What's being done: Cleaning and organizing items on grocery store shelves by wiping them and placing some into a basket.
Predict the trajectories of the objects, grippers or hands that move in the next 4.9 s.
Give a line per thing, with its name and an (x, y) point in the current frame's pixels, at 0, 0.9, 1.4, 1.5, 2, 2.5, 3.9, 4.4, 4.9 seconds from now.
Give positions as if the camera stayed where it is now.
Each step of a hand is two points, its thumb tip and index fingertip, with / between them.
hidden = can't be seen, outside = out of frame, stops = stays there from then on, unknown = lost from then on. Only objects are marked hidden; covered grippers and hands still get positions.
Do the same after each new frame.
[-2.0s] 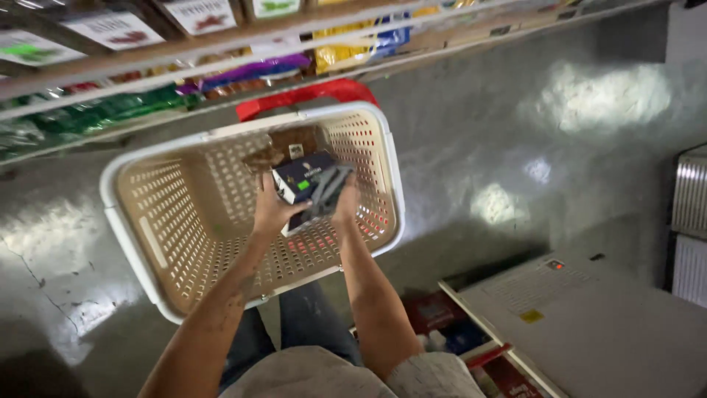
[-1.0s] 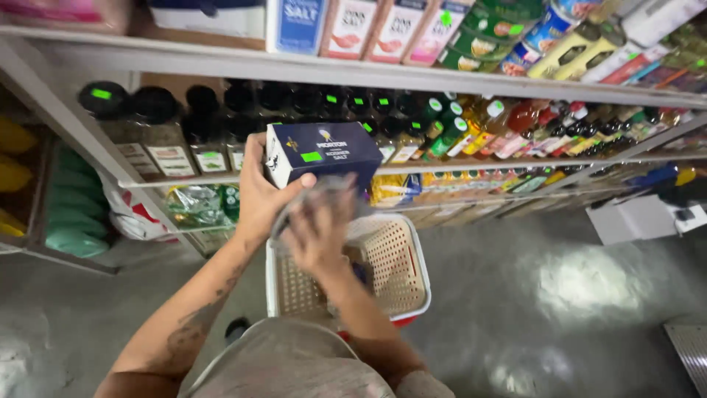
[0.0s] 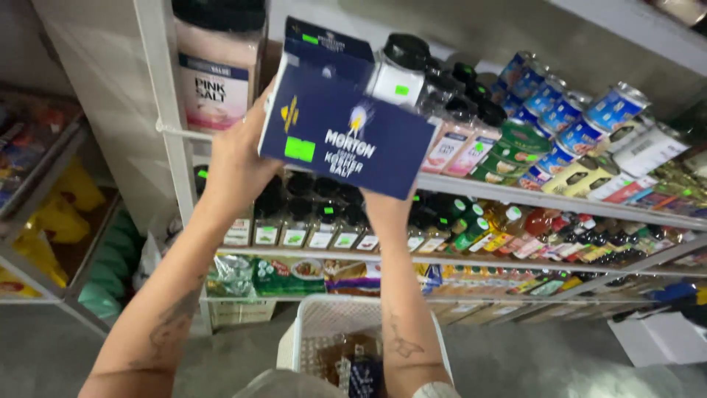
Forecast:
navy Morton kosher salt box: (345, 138) (323, 110) (325, 105) (325, 104) (325, 97) (323, 94) (312, 79) stops
gray cleaning cloth: hidden (361, 150) (333, 167) (332, 169) (328, 167) (324, 167) (313, 159) (312, 154) (336, 153)
left hand: (292, 151)/(282, 86) (299, 148)/(271, 100) (297, 153)/(272, 112) (296, 151)/(273, 112) (298, 147)/(273, 114) (298, 142)/(271, 115) (320, 108)/(286, 76) (321, 103)/(286, 71) (324, 103)/(289, 70)
right hand: (329, 204)/(378, 166) (331, 146)/(369, 131) (330, 165)/(337, 146) (330, 167)/(338, 146) (323, 165)/(335, 147) (317, 167)/(335, 144) (316, 171)/(318, 146) (314, 169)/(321, 144) (323, 164)/(337, 139)

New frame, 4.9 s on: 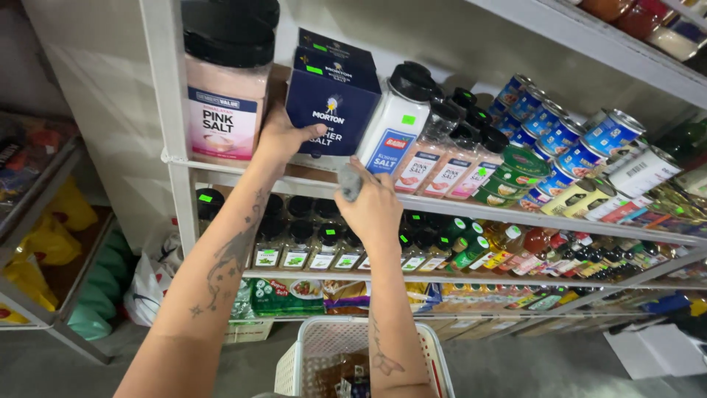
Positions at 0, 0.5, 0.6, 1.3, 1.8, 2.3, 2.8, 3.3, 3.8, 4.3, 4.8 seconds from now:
navy Morton kosher salt box: (329, 106) (330, 110) (330, 109) hidden hidden hidden hidden hidden (373, 41) stops
navy Morton kosher salt box: (356, 389) (356, 389) (356, 389) (356, 389) (351, 378) (335, 386) (349, 366) (385, 316) (394, 258) (370, 270) (379, 276)
gray cleaning cloth: (349, 180) (338, 176) (338, 175) (403, 265) (367, 383) (349, 397) (380, 372) (366, 300) (348, 306) (374, 270) (390, 220)
left hand: (338, 130)/(302, 96) (337, 131)/(303, 102) (335, 131)/(300, 102) (352, 204)/(347, 168) (313, 386)/(312, 370) (341, 397)/(327, 367) (340, 396)/(325, 363) (365, 351)/(357, 304) (384, 261)/(346, 224) (368, 259)/(329, 224) (351, 342)/(343, 214)
right hand: (336, 192)/(350, 166) (326, 183)/(341, 164) (325, 183)/(342, 165) (386, 272)/(393, 246) (358, 382)/(373, 381) (342, 390)/(356, 384) (375, 369)/(392, 366) (377, 307)/(379, 306) (337, 318)/(362, 290) (365, 282)/(399, 250) (362, 298)/(359, 275)

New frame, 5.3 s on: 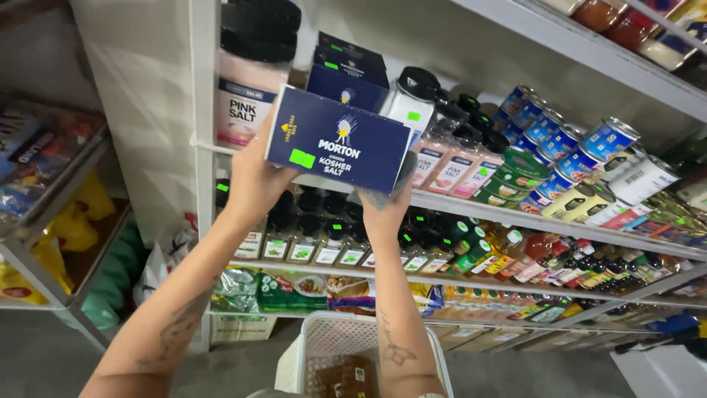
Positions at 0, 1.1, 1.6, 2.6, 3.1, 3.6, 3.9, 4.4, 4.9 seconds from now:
navy Morton kosher salt box: (338, 142) (352, 113) (354, 123) (352, 122) (348, 123) (352, 118) (353, 120) (349, 116) (332, 107)
gray cleaning cloth: (395, 182) (350, 177) (336, 186) (339, 194) (332, 196) (337, 190) (338, 194) (296, 186) (244, 176)
left hand: (313, 165)/(285, 98) (324, 159)/(304, 107) (326, 164)/(309, 115) (326, 159)/(302, 121) (331, 158)/(312, 108) (323, 156)/(316, 109) (328, 161)/(315, 117) (319, 157)/(302, 116) (148, 66)/(185, 58)
right hand: (349, 188)/(395, 165) (350, 191)/(364, 155) (342, 199)/(363, 163) (340, 203)/(362, 160) (330, 202)/(356, 160) (337, 199)/(360, 157) (338, 199)/(360, 155) (333, 199)/(355, 156) (254, 187)/(257, 124)

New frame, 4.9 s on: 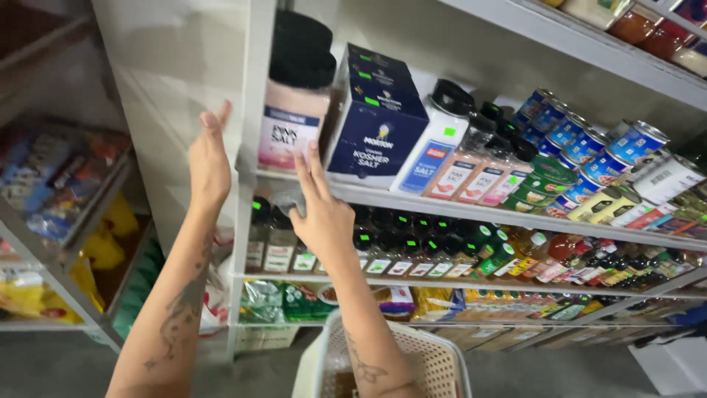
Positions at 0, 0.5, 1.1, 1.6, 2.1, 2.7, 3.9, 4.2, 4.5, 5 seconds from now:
gray cleaning cloth: (287, 203) (283, 204) (285, 163) (283, 163) (276, 173) (279, 177) (313, 190) (316, 197) (360, 196) (398, 232)
large pink salt jar with black lid: (295, 113) (302, 123) (297, 117) (303, 122) (305, 123) (304, 118) (289, 116) (287, 119) (231, 66) (231, 66)
large pink salt jar with black lid: (300, 31) (300, 31) (300, 31) (300, 31) (296, 55) (339, 56) (310, 46) stops
left hand: (205, 116)/(228, 101) (222, 126)/(260, 132) (228, 111)/(263, 106) (226, 108)/(270, 108) (235, 40)/(265, 41) (288, 36)/(304, 44) (288, 176)/(258, 141) (292, 174)/(255, 138) (308, 187)/(313, 168) (392, 205)/(391, 172)
right hand: (296, 212)/(297, 155) (291, 212)/(300, 158) (306, 167)/(320, 92) (303, 171)/(318, 101) (294, 180)/(298, 129) (293, 182)/(284, 136) (322, 196)/(318, 170) (327, 200)/(322, 171) (377, 204)/(382, 157) (408, 235)/(427, 194)

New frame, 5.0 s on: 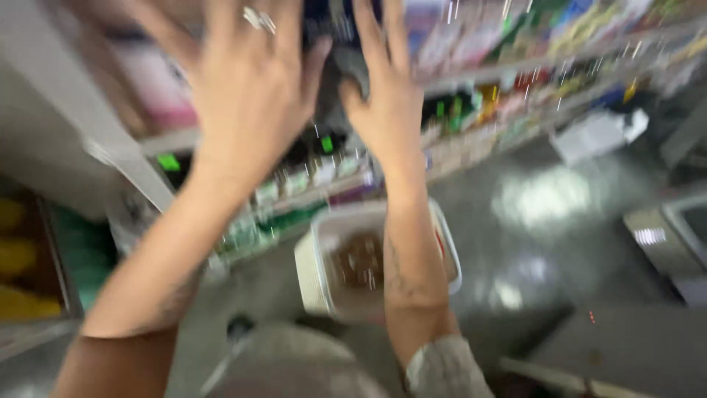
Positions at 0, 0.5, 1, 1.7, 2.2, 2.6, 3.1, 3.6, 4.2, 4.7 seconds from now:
gray cleaning cloth: (340, 88) (379, 228) (354, 260) (357, 258) (369, 160) (302, 101) (343, 135) (334, 93) outside outside
clear bag of brown sugar: hidden (359, 248) (343, 252) (341, 252) (346, 202) (325, 154) (264, 94) outside outside outside
left hand: (317, 44)/outside (348, 234)/(349, 225) (332, 263)/(326, 262) (344, 255)/(333, 260) (347, 215)/(337, 202) (293, 144)/(311, 139) (190, 67)/(231, 78) outside outside outside
right hand: (354, 88)/(360, 6) (382, 216)/(391, 216) (362, 254)/(369, 259) (352, 252)/(361, 251) (362, 168)/(370, 142) (313, 128)/(304, 90) (316, 125)/(318, 64) (301, 47)/outside outside outside

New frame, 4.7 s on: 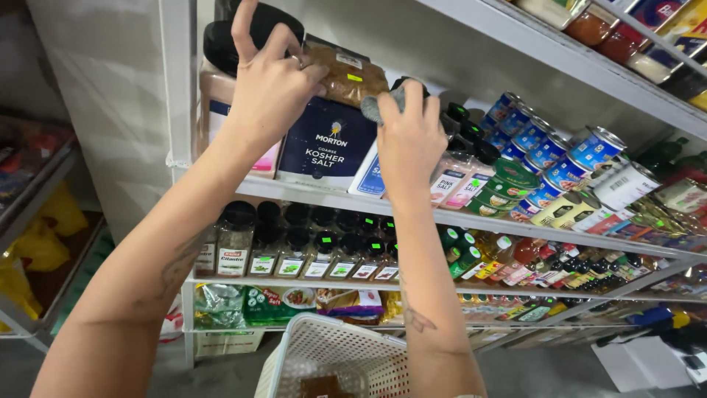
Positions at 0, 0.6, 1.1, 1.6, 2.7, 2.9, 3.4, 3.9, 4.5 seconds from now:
gray cleaning cloth: (381, 106) (377, 121) (361, 340) outside (397, 285) (399, 255) (404, 229) (374, 28) (357, 29)
clear bag of brown sugar: (345, 75) (343, 82) hidden hidden hidden hidden (287, 9) stops
clear bag of brown sugar: (320, 388) (320, 388) (320, 388) (298, 382) (350, 317) (345, 271) (341, 203) outside outside
left hand: (320, 80)/(321, 54) (319, 88)/(319, 70) (340, 320)/(345, 313) (274, 390)/(260, 382) (342, 343)/(342, 317) (345, 294)/(346, 261) (312, 221)/(276, 141) outside (265, 17)/outside
right hand: (390, 125)/(384, 99) (386, 145)/(382, 112) (349, 332)/(359, 314) (317, 387)/(331, 386) (390, 277)/(396, 262) (363, 257)/(369, 233) (368, 207)/(417, 162) outside (360, 50)/(356, 33)

